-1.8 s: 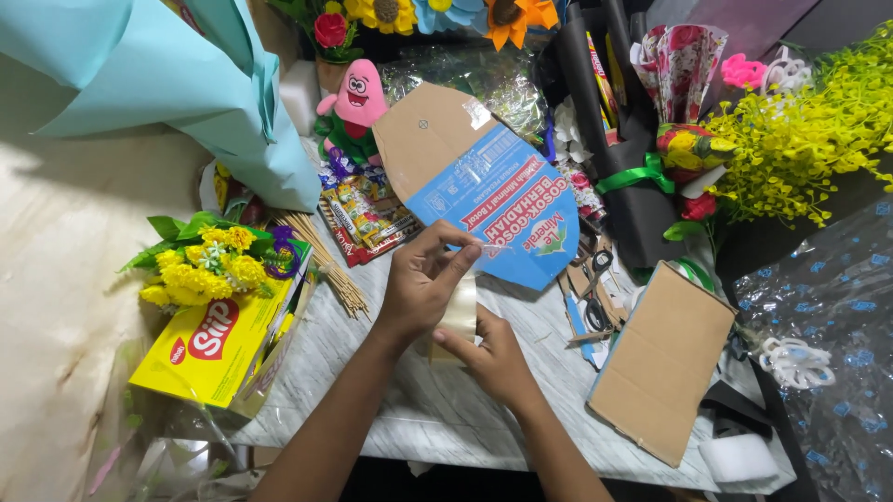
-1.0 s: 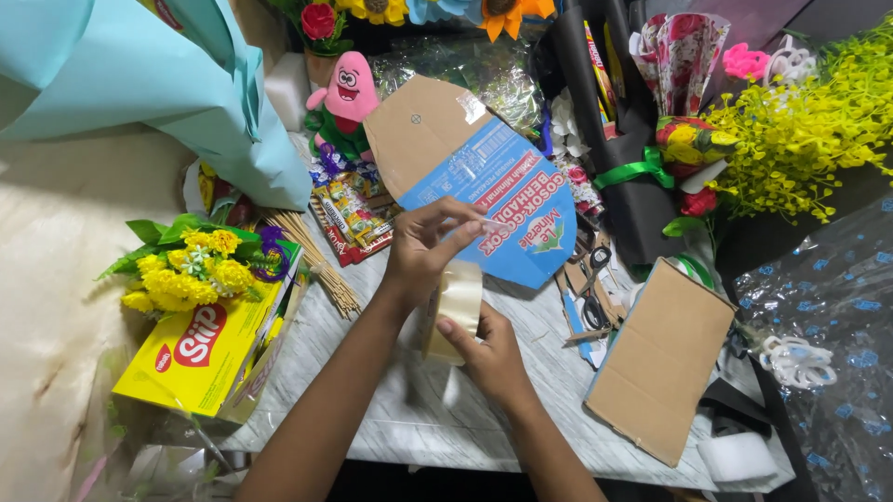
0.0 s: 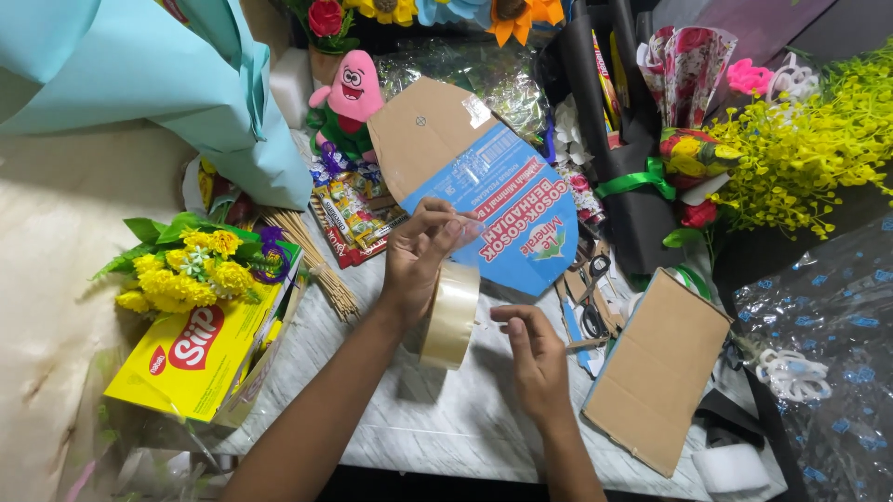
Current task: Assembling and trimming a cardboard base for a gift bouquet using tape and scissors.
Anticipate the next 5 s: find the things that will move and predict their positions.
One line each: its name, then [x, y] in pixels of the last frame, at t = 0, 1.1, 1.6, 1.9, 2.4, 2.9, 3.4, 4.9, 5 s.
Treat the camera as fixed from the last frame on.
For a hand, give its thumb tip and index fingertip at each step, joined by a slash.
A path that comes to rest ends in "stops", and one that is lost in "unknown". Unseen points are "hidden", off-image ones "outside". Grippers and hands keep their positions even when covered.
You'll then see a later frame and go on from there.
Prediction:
black-handled scissors: [589, 300] [589, 291] [595, 284] [602, 282] [598, 283] [597, 294] [590, 308] [517, 299] [517, 299]
right hand: [515, 320]/[493, 313] [591, 312]/[599, 303] [594, 298]/[609, 284] [601, 302]/[613, 284] [576, 314]/[594, 280] [577, 320]/[585, 285] [578, 328]/[577, 302] [521, 317]/[534, 304] [520, 320]/[535, 306]

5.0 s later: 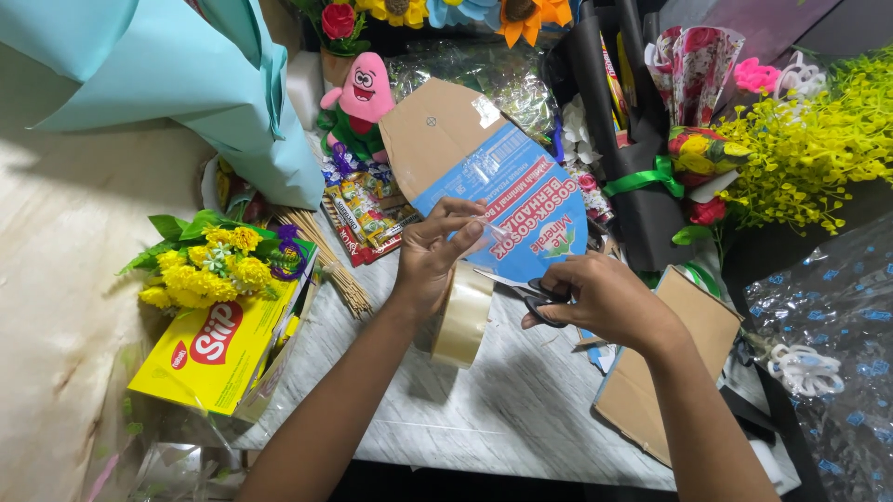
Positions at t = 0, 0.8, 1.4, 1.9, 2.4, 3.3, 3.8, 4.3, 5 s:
black-handled scissors: [530, 294] [517, 294] [532, 290] [510, 290] [506, 286] [519, 287] [638, 288] [618, 291] [618, 287]
left hand: [481, 224]/[485, 218] [481, 224]/[484, 217] [483, 223]/[486, 218] [481, 222]/[485, 217] [483, 224]/[486, 217] [476, 219]/[484, 212] [479, 227]/[487, 219] [479, 221]/[489, 213] [462, 218]/[468, 218]
right hand: [533, 315]/[547, 301] [515, 325]/[535, 293] [527, 327]/[551, 291] [506, 321]/[527, 288] [499, 313]/[525, 284] [510, 318]/[536, 287] [621, 297]/[661, 311] [621, 298]/[634, 297] [447, 336]/[450, 306]

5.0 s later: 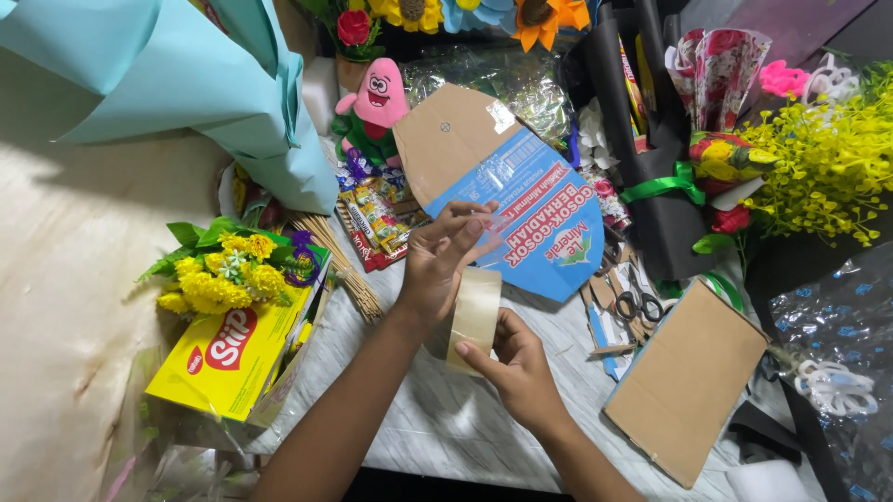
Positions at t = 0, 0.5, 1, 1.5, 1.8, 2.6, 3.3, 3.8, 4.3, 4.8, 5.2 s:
roll of clear packing tape: [473, 321] [453, 221] [386, 190] [347, 179] [366, 184] [375, 207] [389, 211] stops
strip of clear tape: [483, 237] [370, 185] [350, 178] [358, 184] [367, 188] [452, 210] [470, 252] [458, 250] [466, 247] [505, 240] [526, 248]
left hand: [477, 226]/[484, 226] [351, 180]/[362, 168] [327, 181]/[339, 168] [345, 187]/[361, 175] [358, 188]/[372, 175] [447, 204]/[454, 195] [478, 214]/[480, 217] [461, 204]/[465, 206] [459, 202]/[463, 205] [492, 217]/[492, 218] [524, 246]/[525, 243]
right hand: [461, 344]/[464, 313] [448, 281]/[445, 238] [381, 253]/[379, 214] [350, 235]/[348, 195] [358, 222]/[345, 185] [416, 238]/[410, 215] [452, 293]/[454, 282] [455, 292]/[457, 289] [479, 277]/[481, 291] [528, 257]/[539, 233] [518, 264]/[544, 227]

